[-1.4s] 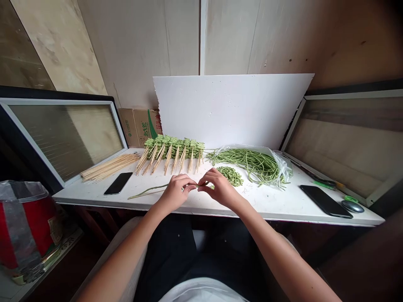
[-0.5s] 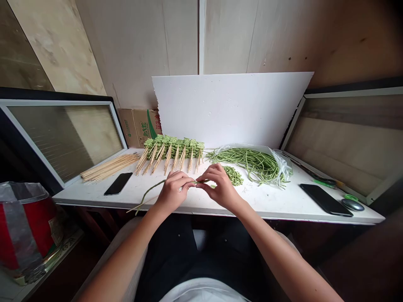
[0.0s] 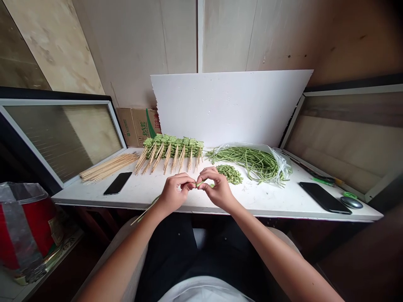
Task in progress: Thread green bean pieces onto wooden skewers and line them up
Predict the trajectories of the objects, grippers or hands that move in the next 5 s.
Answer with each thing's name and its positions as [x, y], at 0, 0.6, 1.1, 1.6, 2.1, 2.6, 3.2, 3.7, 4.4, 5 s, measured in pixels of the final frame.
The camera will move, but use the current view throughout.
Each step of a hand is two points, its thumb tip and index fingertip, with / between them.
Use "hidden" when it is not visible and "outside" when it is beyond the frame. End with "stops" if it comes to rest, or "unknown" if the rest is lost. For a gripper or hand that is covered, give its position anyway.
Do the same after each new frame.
long green bean: [156, 200] [128, 185] [124, 205] [128, 204] [125, 206] [97, 235] hidden hidden [184, 186] [188, 178]
wooden skewer partly threaded with bean pieces: [145, 212] [170, 187] [170, 187] [171, 185] stops
short green bean piece: [200, 185] [217, 174] [213, 184] [214, 185] [213, 185] [214, 185] [214, 185] [214, 185] hidden hidden
left hand: [194, 182]/[196, 188] [164, 168]/[163, 170] [162, 196]/[160, 196] [162, 187]/[161, 192] [163, 182]/[162, 184] [148, 188]/[146, 190] [148, 188]/[147, 182] unknown
right hand: [196, 181]/[197, 184] [207, 173]/[209, 175] [210, 183]/[213, 183] [211, 182]/[214, 185] [211, 180]/[214, 184] [212, 178]/[213, 181] [210, 177]/[211, 180] [210, 177]/[212, 180] [194, 188]/[193, 176] [196, 182]/[196, 178]

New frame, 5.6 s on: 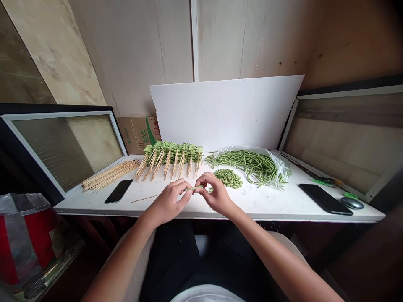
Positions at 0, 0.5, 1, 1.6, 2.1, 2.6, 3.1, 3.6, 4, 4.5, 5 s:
long green bean: [190, 190] [185, 215] [191, 186] [194, 197] [177, 229] [179, 213] [181, 201] [182, 191] [178, 190] [191, 194] [169, 217]
short green bean piece: hidden hidden hidden [199, 196] [204, 190] [214, 187] [214, 189] hidden hidden hidden hidden
short green bean piece: hidden hidden hidden hidden hidden hidden hidden hidden hidden [196, 194] [206, 187]
left hand: [192, 191]/[193, 196] [195, 191]/[189, 200] [193, 187]/[193, 197] [196, 195]/[196, 203] [190, 193]/[184, 207] [169, 174]/[174, 177] [176, 180]/[182, 174] [191, 191]/[193, 178] [191, 190]/[192, 188] [193, 192]/[194, 199] [189, 188]/[190, 192]
right hand: [194, 188]/[197, 189] [195, 194]/[197, 194] [195, 190]/[197, 188] [199, 196]/[199, 197] [207, 190]/[207, 191] [211, 182]/[210, 183] [209, 181]/[211, 183] [191, 191]/[190, 187] [193, 189]/[194, 186] [194, 190]/[193, 194] [200, 192]/[200, 191]

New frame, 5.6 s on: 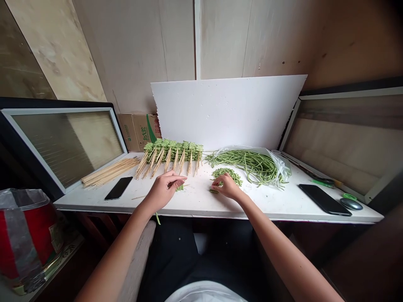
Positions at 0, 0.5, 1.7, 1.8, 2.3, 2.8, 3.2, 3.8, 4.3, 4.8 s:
long green bean: [157, 218] [186, 184] [186, 188] [187, 189] [188, 187] [189, 194] [191, 199] [181, 189] [189, 191] hidden
left hand: [185, 180]/[188, 179] [186, 183]/[194, 180] [191, 189]/[193, 183] [192, 189]/[193, 184] [190, 188]/[191, 189] [189, 192]/[191, 202] [191, 198]/[193, 206] [192, 188]/[194, 188] [190, 188]/[191, 195] [188, 181]/[191, 188]
right hand: [211, 186]/[213, 187] [211, 175]/[209, 178] [200, 190]/[200, 189] [195, 191]/[194, 188] [194, 186]/[195, 183] [192, 193]/[193, 193] [195, 199]/[195, 197] [195, 186]/[194, 187] [193, 187]/[194, 191] [212, 184]/[214, 185]

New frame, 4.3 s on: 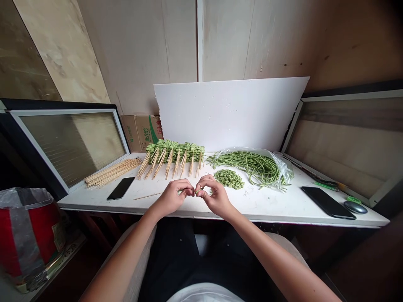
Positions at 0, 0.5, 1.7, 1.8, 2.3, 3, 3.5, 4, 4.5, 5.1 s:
long green bean: [191, 192] hidden [197, 186] [196, 186] [193, 187] [197, 193] [196, 193] [194, 188] [188, 190] [184, 186]
short green bean piece: hidden hidden hidden hidden hidden hidden hidden [201, 187] [209, 183] [216, 189]
left hand: [192, 189]/[193, 196] [190, 183]/[193, 190] [196, 189]/[196, 182] [195, 188]/[196, 181] [196, 190]/[197, 183] [199, 192]/[199, 201] [197, 192]/[197, 199] [196, 187]/[197, 192] [193, 188]/[195, 193] [191, 183]/[193, 186]
right hand: [195, 189]/[196, 192] [213, 185]/[216, 186] [207, 184]/[206, 185] [206, 185]/[205, 185] [201, 189]/[201, 187] [198, 192]/[200, 193] [200, 194]/[200, 192] [200, 186]/[198, 188] [205, 182]/[205, 184] [212, 187]/[215, 188]

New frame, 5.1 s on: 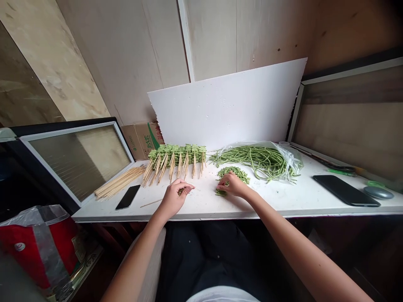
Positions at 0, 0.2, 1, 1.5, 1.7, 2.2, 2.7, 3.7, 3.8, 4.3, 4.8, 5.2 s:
long green bean: [186, 189] [189, 187] [196, 187] [195, 191] [195, 191] [194, 191] [196, 196] [190, 190] [190, 189] [193, 191] [193, 192] [195, 200]
left hand: [192, 186]/[195, 188] [191, 186]/[196, 185] [194, 189]/[196, 188] [195, 190]/[197, 190] [194, 190]/[196, 190] [193, 192]/[195, 193] [194, 195]/[199, 200] [188, 192]/[196, 188] [188, 192]/[196, 185] [196, 193]/[201, 184] [194, 194]/[197, 192] [196, 199]/[200, 206]
right hand: [215, 187]/[219, 187] [215, 180]/[218, 183] [203, 180]/[203, 184] [197, 190]/[199, 190] [196, 191]/[198, 190] [196, 193]/[197, 192] [199, 191]/[199, 195] [216, 185]/[220, 186] [214, 183]/[219, 185] [200, 190]/[201, 190] [197, 195]/[198, 192] [198, 196]/[198, 201]

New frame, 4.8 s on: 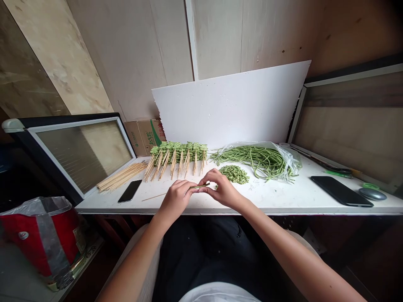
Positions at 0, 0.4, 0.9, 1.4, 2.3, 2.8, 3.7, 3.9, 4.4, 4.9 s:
long green bean: [195, 187] [197, 194] hidden hidden [191, 196] [194, 189] [199, 199] [201, 201] hidden hidden
left hand: [196, 188]/[199, 187] [198, 194]/[201, 200] [197, 193]/[199, 196] [198, 192]/[199, 192] [197, 187]/[194, 186] [198, 188]/[198, 189] [202, 196]/[200, 208] [201, 200]/[200, 210] [191, 186]/[191, 192] [194, 188]/[195, 191]
right hand: [198, 189]/[199, 187] [199, 191]/[200, 195] [218, 178]/[221, 180] [216, 188]/[218, 187] [199, 190]/[195, 185] [200, 187]/[199, 186] [202, 195]/[200, 200] [201, 201]/[203, 204] [216, 183]/[218, 184] [215, 182]/[218, 184]

